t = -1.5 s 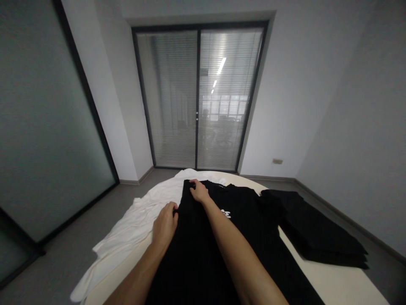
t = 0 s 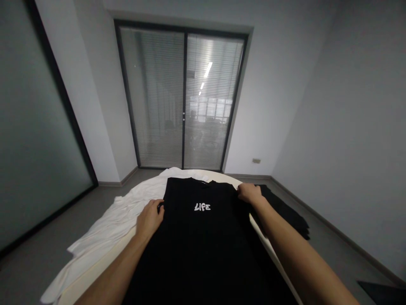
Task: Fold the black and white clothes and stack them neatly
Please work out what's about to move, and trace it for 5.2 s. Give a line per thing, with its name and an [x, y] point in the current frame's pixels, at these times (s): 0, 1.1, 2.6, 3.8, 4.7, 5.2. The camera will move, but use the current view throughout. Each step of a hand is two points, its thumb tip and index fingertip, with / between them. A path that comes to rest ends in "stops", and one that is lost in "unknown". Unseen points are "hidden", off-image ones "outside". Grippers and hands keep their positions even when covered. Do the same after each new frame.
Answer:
right hand: [240, 195]/[239, 191] [246, 194]/[246, 186] [233, 193]/[232, 188] [222, 211]/[228, 202] [228, 206]/[230, 199] [216, 211]/[221, 202]

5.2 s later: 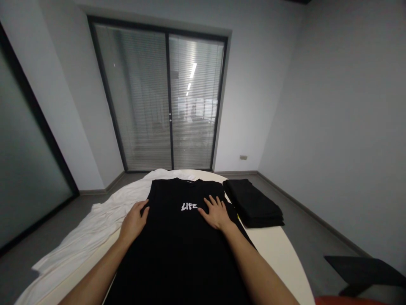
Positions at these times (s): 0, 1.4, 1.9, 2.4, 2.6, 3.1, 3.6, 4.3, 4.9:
black T-shirt with white and yellow print: [186, 237] [185, 233] [186, 233] [189, 232] [190, 232] [196, 230] [196, 228] [198, 229] [200, 229]
left hand: [148, 207]/[150, 201] [156, 216]/[151, 217] [155, 223]/[149, 224] [156, 234]/[151, 229] [151, 231]/[152, 229] [173, 236]/[180, 232] [179, 245]/[183, 251] [188, 253]/[192, 257] [186, 296]/[202, 268]
right hand: [199, 208]/[205, 199] [148, 208]/[159, 191] [160, 192]/[161, 192] [169, 193]/[167, 193] [168, 193]/[167, 193] [175, 192]/[178, 185] [178, 192]/[177, 182] [181, 196]/[182, 186] [182, 199]/[180, 187]

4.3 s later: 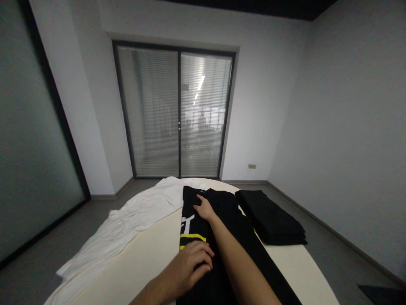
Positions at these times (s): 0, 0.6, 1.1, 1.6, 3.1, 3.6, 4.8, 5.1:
black T-shirt with white and yellow print: [216, 242] [217, 243] [216, 247] [219, 249] [221, 255] stops
left hand: [210, 269]/[214, 273] outside/[225, 287] outside/[225, 298] outside outside outside unknown
right hand: [194, 206]/[195, 195] [196, 209]/[193, 196] [210, 223]/[209, 214] [211, 227]/[210, 216] [211, 228]/[210, 216] unknown

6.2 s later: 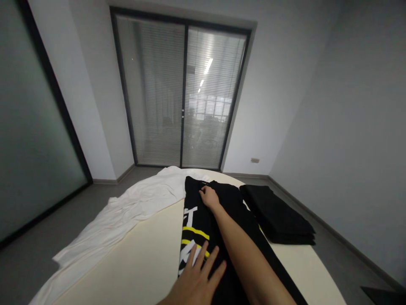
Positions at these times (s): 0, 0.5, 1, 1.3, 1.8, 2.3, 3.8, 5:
black T-shirt with white and yellow print: [219, 236] [217, 233] [218, 231] [218, 232] [221, 242] [222, 248] [219, 242] [216, 242]
left hand: [216, 292]/[226, 262] [217, 284]/[226, 263] [216, 280]/[228, 263] [217, 285]/[227, 263] [217, 271]/[211, 239] [218, 278]/[211, 243] [213, 267]/[210, 240] [212, 269]/[209, 241]
right hand: [200, 191]/[200, 191] [190, 184]/[192, 179] [190, 182]/[190, 183] [188, 190]/[187, 184] [221, 200]/[226, 192] [226, 215]/[228, 205] [229, 199]/[230, 201] [231, 201]/[224, 190]

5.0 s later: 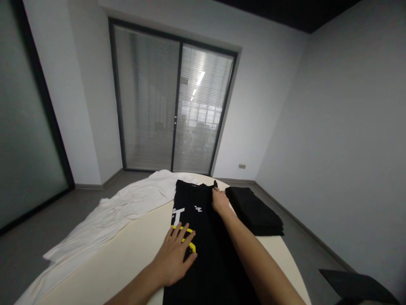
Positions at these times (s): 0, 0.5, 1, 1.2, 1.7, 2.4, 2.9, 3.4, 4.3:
right hand: [217, 200]/[211, 191] [202, 209]/[203, 198] [201, 206]/[201, 204] [201, 215]/[199, 210] [207, 218]/[201, 214] [209, 211]/[205, 207] [204, 215]/[200, 210] [203, 216]/[198, 210] [207, 220]/[203, 215]

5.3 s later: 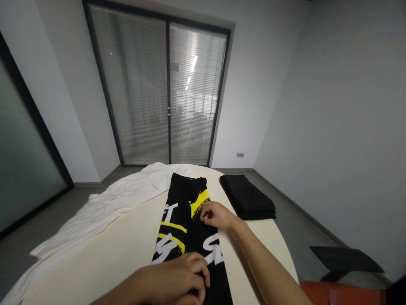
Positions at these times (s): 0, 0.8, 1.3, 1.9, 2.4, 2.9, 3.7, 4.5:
black T-shirt with white and yellow print: [190, 235] [189, 234] [191, 227] [191, 226] [190, 227] [189, 230] [190, 233] [192, 219]
left hand: outside [193, 268]/[206, 234] [197, 265]/[205, 234] [198, 266]/[205, 232] [193, 266]/[205, 232] [194, 262]/[204, 232] [176, 187]/[174, 186] [178, 176]/[176, 176]
right hand: [203, 220]/[201, 221] [212, 185]/[211, 184] [208, 179]/[208, 180] [195, 181]/[196, 181] [196, 181]/[197, 178] [190, 191]/[196, 184] unknown

